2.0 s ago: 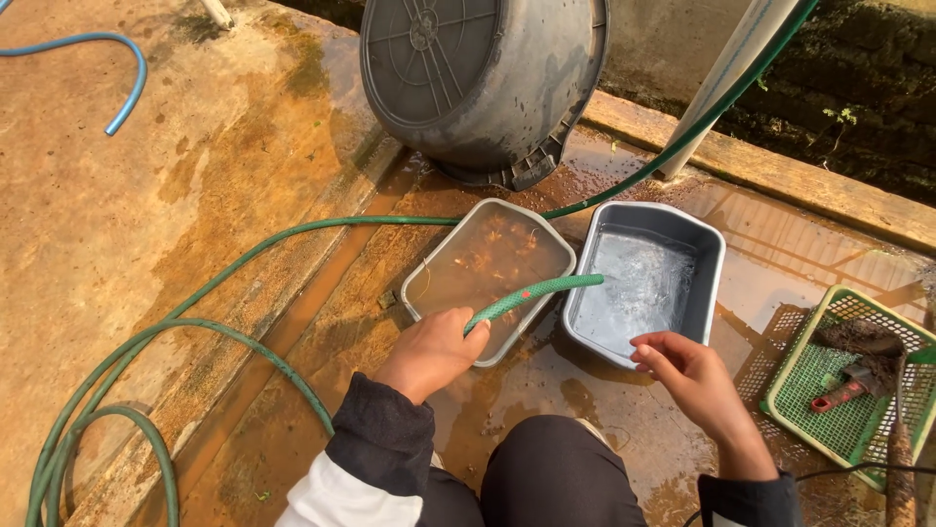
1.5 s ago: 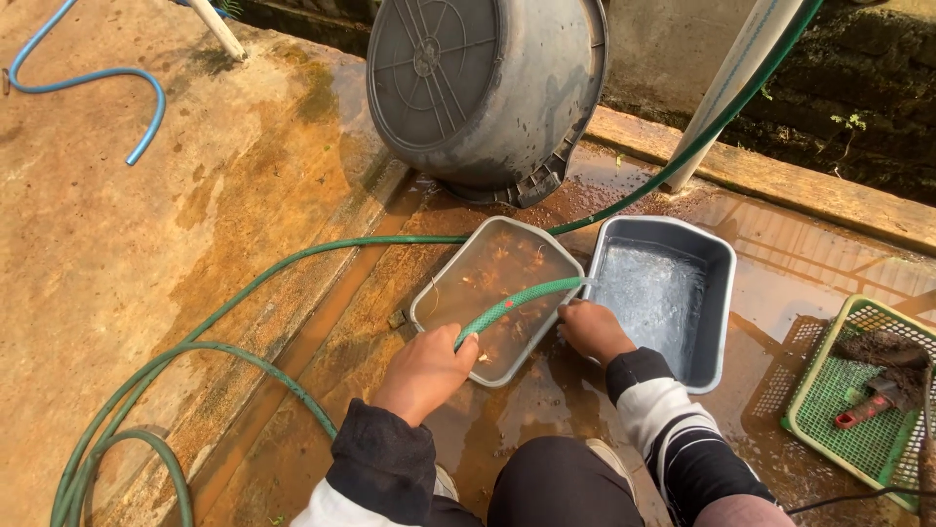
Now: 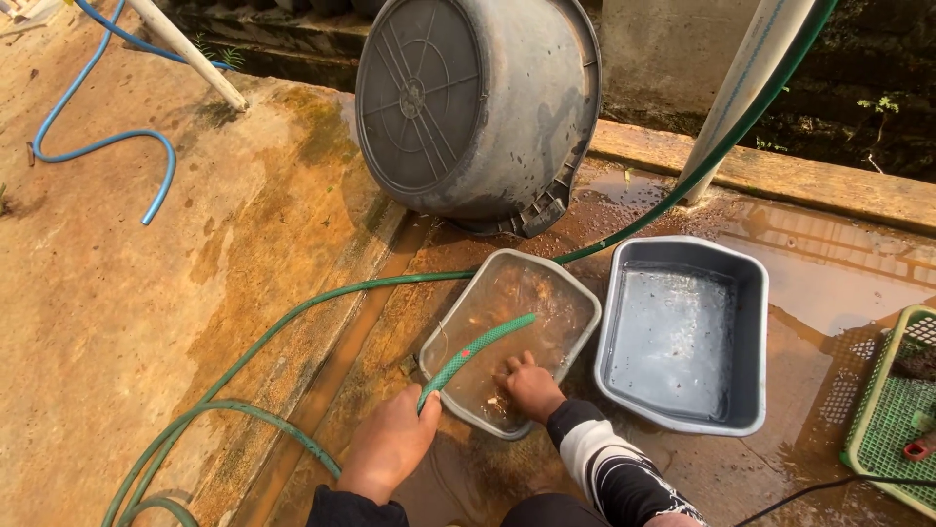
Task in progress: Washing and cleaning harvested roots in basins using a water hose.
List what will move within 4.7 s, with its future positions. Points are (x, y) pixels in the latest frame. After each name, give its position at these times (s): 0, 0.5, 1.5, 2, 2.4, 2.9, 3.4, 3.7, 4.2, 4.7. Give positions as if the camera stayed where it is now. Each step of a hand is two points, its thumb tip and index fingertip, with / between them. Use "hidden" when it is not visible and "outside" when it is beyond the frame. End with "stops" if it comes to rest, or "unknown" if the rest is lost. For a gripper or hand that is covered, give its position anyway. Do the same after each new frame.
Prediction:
green garden hose: (443, 376) (457, 371) (456, 386) (435, 381) (430, 377) (424, 383) (428, 377) (426, 378) (424, 375) (426, 370)
bunch of brown roots: hidden (576, 338) (654, 345) (697, 350) (697, 350) (697, 350) (697, 350) hidden hidden hidden
bunch of brown roots: hidden hidden hidden hidden hidden hidden (546, 341) (636, 332) (661, 359) (661, 359)
left hand: (433, 394)/(417, 425) (440, 397)/(426, 413) (435, 409)/(422, 419) (418, 409)/(405, 424) (417, 403)/(403, 418) (416, 406)/(401, 430) (417, 402)/(405, 423) (417, 398)/(406, 421) (414, 394)/(403, 421) (411, 398)/(400, 415)
right hand: (515, 392)/(496, 377) (583, 336)/(582, 331) (663, 353)/(652, 346) (504, 415)/(490, 364) (509, 416)/(500, 381) (517, 413)/(514, 401) (554, 355)/(553, 345) (620, 339)/(638, 316) (525, 379)/(523, 335) (518, 413)/(510, 377)

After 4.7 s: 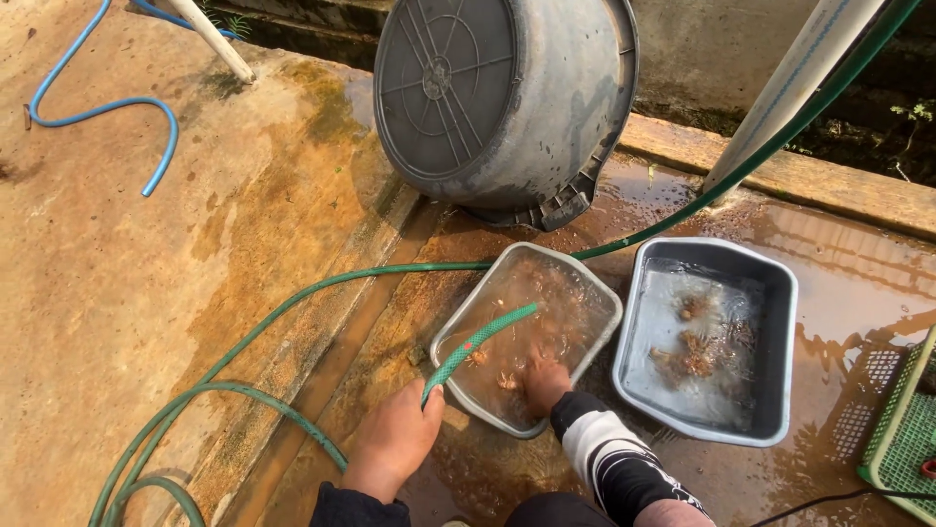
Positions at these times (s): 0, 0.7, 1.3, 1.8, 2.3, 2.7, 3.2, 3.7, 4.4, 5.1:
bunch of brown roots: hidden (558, 323) (684, 353) (692, 337) (692, 337) hidden hidden hidden hidden hidden
large bunch of brown roots: hidden hidden hidden hidden hidden hidden hidden (492, 387) (534, 359) (674, 336)
small brown root piece: (600, 433) (600, 433) (600, 433) (597, 415) (584, 416) hidden hidden hidden hidden hidden
right hand: (529, 407)/(521, 371) (555, 345)/(559, 330) (680, 345)/(697, 315) (600, 432)/(581, 410) (587, 407)/(580, 389) (570, 367)/(573, 341) (526, 403)/(503, 356) (501, 416)/(493, 389) (531, 363)/(527, 333) (678, 359)/(685, 330)

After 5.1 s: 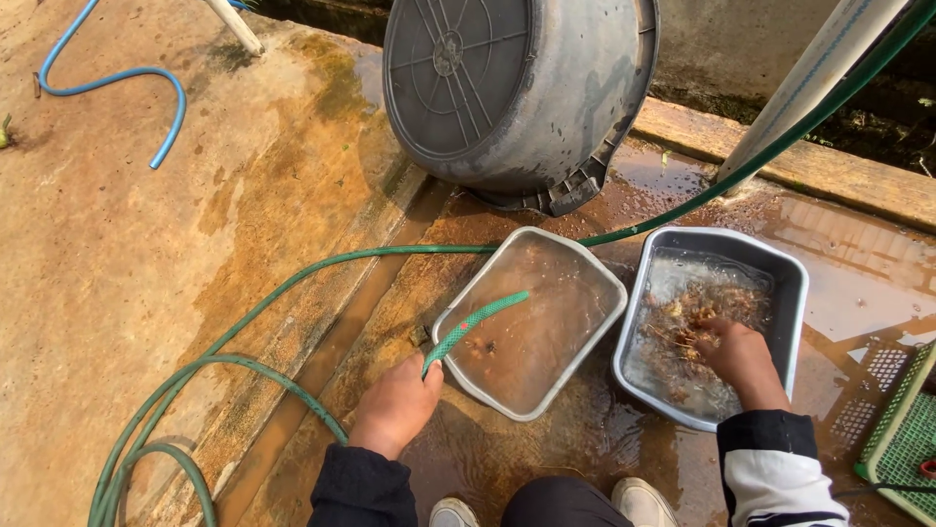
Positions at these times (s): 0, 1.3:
right hand: (695, 346)/(705, 316) (530, 358)/(518, 323)

